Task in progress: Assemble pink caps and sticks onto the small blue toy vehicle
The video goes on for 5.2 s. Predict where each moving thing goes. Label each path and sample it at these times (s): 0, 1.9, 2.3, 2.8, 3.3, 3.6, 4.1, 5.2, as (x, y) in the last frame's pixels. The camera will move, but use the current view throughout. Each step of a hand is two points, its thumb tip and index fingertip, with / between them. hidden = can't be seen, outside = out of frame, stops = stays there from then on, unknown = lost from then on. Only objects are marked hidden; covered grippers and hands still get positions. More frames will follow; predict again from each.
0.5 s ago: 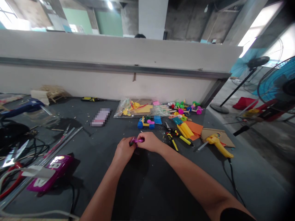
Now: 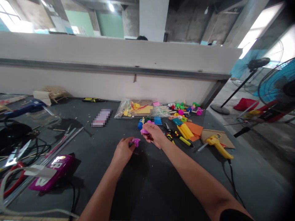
small clear bag of pink and green clay: (134, 142) (121, 119) stops
small pink clay cap: (144, 131) hidden (161, 112) stops
left hand: (133, 144)/(134, 138) (148, 101)/(163, 103) (154, 103)/(162, 107) (161, 111)/(163, 112) (162, 111)/(163, 113) (160, 111)/(162, 113) stops
right hand: (143, 126)/(145, 131) (146, 124)/(148, 105) (157, 115)/(157, 110) (159, 114)/(157, 110) (159, 114)/(158, 110) (157, 116)/(157, 109) (156, 117)/(157, 109) (158, 114)/(158, 110)

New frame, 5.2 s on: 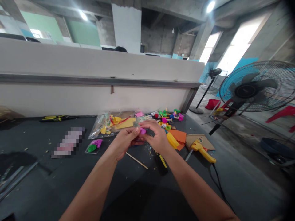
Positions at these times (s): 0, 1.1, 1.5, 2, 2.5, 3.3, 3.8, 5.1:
small pink clay cap: (143, 131) (144, 131) (144, 132) (144, 133) (142, 132) (143, 132) (142, 132) (130, 149)
left hand: (142, 129)/(145, 132) (146, 131)/(146, 133) (144, 131)/(147, 132) (143, 130)/(145, 132) (142, 129)/(144, 134) (143, 131)/(146, 133) (143, 130)/(145, 133) (130, 149)/(131, 148)
right hand: (140, 133)/(140, 129) (140, 135)/(139, 127) (140, 134)/(141, 129) (139, 136)/(139, 128) (139, 136)/(138, 127) (139, 136)/(138, 129) (139, 136)/(138, 129) (130, 153)/(127, 147)

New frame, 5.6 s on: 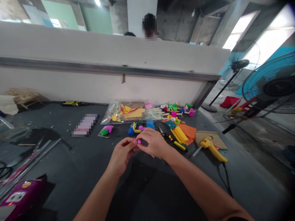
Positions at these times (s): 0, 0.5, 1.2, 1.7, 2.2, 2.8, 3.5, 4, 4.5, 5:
small clear bag of pink and green clay: (106, 131) (106, 131) (106, 131) (106, 131) (109, 128) (109, 128) (110, 126) (107, 130) stops
small pink clay cap: (139, 141) (140, 140) (140, 140) (141, 143) (128, 158) (128, 159) (128, 154) (135, 142) (133, 142) (133, 144)
left hand: (138, 141)/(136, 142) (138, 140)/(136, 140) (138, 140)/(135, 139) (134, 140)/(135, 138) (106, 124)/(107, 120) (110, 127)/(111, 127) (111, 124)/(109, 118) (131, 139)/(136, 146) (133, 142)/(134, 146) (132, 142)/(135, 145)
right hand: (138, 143)/(136, 141) (139, 143)/(137, 138) (138, 144)/(136, 138) (137, 147)/(138, 147) (125, 161)/(124, 161) (125, 163)/(123, 162) (126, 154)/(124, 150) (135, 142)/(134, 140) (134, 145)/(131, 139) (133, 147)/(132, 142)

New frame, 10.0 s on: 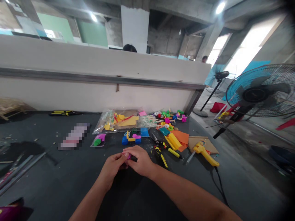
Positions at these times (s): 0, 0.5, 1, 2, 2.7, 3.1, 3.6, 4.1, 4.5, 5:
small pink clay cap: (129, 156) (130, 154) (129, 155) (129, 155) (128, 155) (128, 155) (129, 155) (136, 140) (151, 126) (150, 129)
left hand: (131, 154)/(132, 158) (129, 152)/(131, 154) (130, 153)/(132, 156) (128, 152)/(132, 155) (129, 152)/(131, 154) (129, 152)/(131, 153) (128, 152)/(130, 154) (137, 138)/(138, 140) (151, 122)/(152, 126) (148, 127)/(149, 131)
right hand: (126, 160)/(123, 154) (126, 157)/(125, 152) (125, 160)/(124, 152) (125, 160)/(125, 155) (125, 161)/(124, 151) (125, 161)/(125, 151) (125, 159)/(125, 153) (134, 145)/(132, 138) (149, 128)/(148, 122) (145, 132)/(145, 127)

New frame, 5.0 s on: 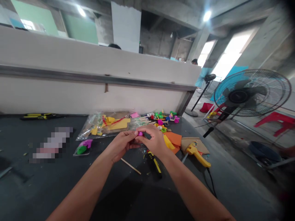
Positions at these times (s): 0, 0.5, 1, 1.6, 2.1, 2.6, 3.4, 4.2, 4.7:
small pink clay cap: (141, 134) (140, 135) (140, 136) (139, 136) (140, 136) (139, 137) (139, 136) (139, 137) (138, 140)
left hand: (139, 132)/(141, 136) (140, 133)/(141, 135) (140, 135)/(141, 136) (140, 134)/(141, 137) (139, 135)/(141, 137) (139, 135)/(141, 136) (139, 134)/(140, 137) (139, 136)/(141, 137) (139, 138)/(139, 139)
right hand: (135, 137)/(135, 132) (136, 139)/(134, 131) (135, 141)/(135, 132) (136, 139)/(135, 135) (136, 140)/(134, 134) (135, 140)/(134, 135) (136, 139)/(135, 135) (134, 141)/(133, 136) (132, 146)/(133, 138)

